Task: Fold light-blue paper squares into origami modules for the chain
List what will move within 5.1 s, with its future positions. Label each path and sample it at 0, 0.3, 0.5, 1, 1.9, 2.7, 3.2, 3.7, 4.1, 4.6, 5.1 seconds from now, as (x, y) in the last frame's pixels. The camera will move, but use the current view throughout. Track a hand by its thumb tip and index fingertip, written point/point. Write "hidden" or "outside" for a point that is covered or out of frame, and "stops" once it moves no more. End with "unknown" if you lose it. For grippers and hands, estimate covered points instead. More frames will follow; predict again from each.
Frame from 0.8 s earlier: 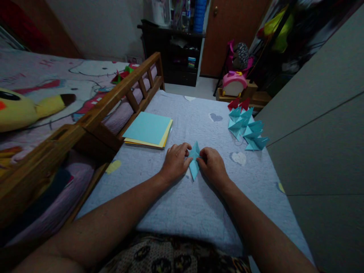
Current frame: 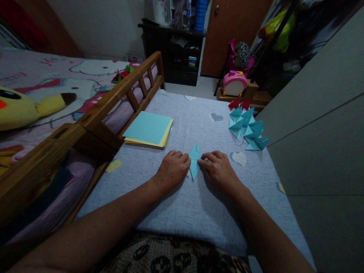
left hand: (187, 165)/(188, 165) (186, 164)/(187, 165) (185, 164)/(188, 164) (187, 165)/(194, 160) (188, 155)/(188, 155) (187, 165)/(188, 165) (187, 161)/(190, 158) (190, 161)/(188, 139) (189, 162)/(191, 142) (191, 161)/(189, 142) (198, 158)/(197, 158)
right hand: (202, 166)/(196, 166) (204, 165)/(200, 167) (205, 164)/(200, 161) (200, 163)/(196, 163) (200, 156)/(197, 158) (202, 158)/(199, 154) (199, 158)/(202, 157) (199, 162)/(198, 161) (196, 161)/(197, 156) (201, 161)/(199, 161) (199, 158)/(200, 162)

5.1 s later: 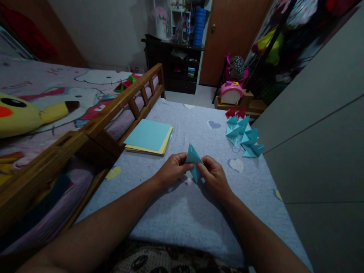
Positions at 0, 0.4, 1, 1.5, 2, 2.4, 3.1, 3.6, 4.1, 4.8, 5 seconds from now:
light-blue origami module: (193, 162) (197, 164) (202, 159) (203, 162) (195, 169) (194, 162) stops
left hand: (197, 165)/(196, 165) (192, 159)/(188, 159) (196, 162)/(192, 156) (192, 163)/(195, 149) (188, 169)/(194, 165) (189, 169)/(190, 170) (190, 163)/(187, 165) (192, 166)/(196, 163) (192, 167)/(195, 165) (186, 174)/(192, 170) (185, 176)/(189, 172)
right hand: (198, 164)/(199, 169) (207, 161)/(200, 166) (200, 162)/(203, 162) (206, 163)/(203, 162) (200, 169)/(193, 170) (200, 169)/(196, 169) (201, 164)/(199, 166) (200, 164)/(194, 163) (199, 164)/(194, 163) (196, 164)/(196, 162) (198, 164)/(196, 161)

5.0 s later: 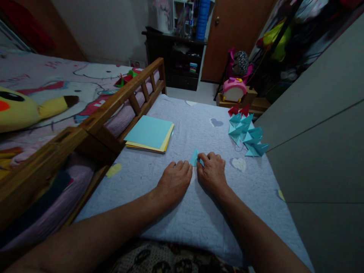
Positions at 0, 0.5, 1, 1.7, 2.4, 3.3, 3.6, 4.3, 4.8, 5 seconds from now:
light-blue origami module: (195, 159) (196, 160) (196, 160) (196, 166) (197, 167) stops
left hand: (186, 174)/(190, 170) (184, 174)/(186, 173) (184, 160)/(188, 160) (192, 163)/(194, 165) (196, 165)/(196, 168) (197, 163)/(200, 164) (196, 164)/(199, 165) (199, 165)/(199, 167) (202, 167)/(199, 168) (202, 167)/(199, 169)
right hand: (199, 163)/(198, 159) (204, 164)/(201, 158) (207, 160)/(202, 158) (203, 163)/(200, 164) (204, 163)/(203, 164) (203, 165)/(202, 167) (201, 166)/(201, 169) stops

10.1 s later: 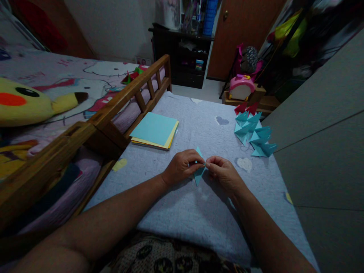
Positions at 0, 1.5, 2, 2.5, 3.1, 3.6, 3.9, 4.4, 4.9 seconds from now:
left hand: (204, 164)/(204, 167) (204, 166)/(205, 168) (204, 166)/(205, 169) (204, 165)/(204, 169) (204, 165)/(205, 169) (203, 170)/(204, 163) (202, 167)/(201, 168) (201, 165)/(202, 165) (203, 159)/(199, 161)
right hand: (204, 164)/(207, 166) (205, 164)/(207, 168) (205, 163)/(208, 169) (204, 168)/(205, 167) (207, 168)/(208, 170) (207, 168)/(208, 161) (205, 165)/(203, 165) (211, 161)/(212, 167) (226, 150)/(218, 151)

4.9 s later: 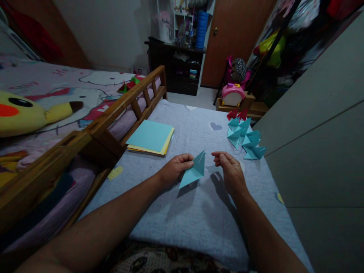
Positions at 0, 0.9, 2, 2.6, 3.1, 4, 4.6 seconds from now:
light-blue origami module: (195, 171) (209, 158) (206, 163) (215, 153) (233, 144) stops
left hand: (197, 164)/(194, 166) (189, 151)/(192, 148) (190, 161)/(192, 155) (192, 165)/(194, 160) (193, 165)/(195, 162) (192, 168)/(195, 166) (191, 169)/(195, 167)
right hand: (219, 154)/(212, 155) (218, 158)/(215, 157) (211, 162)/(208, 162) (221, 154)/(218, 146) (240, 149)/(234, 145) (240, 153)/(236, 145) (241, 151)/(238, 144)

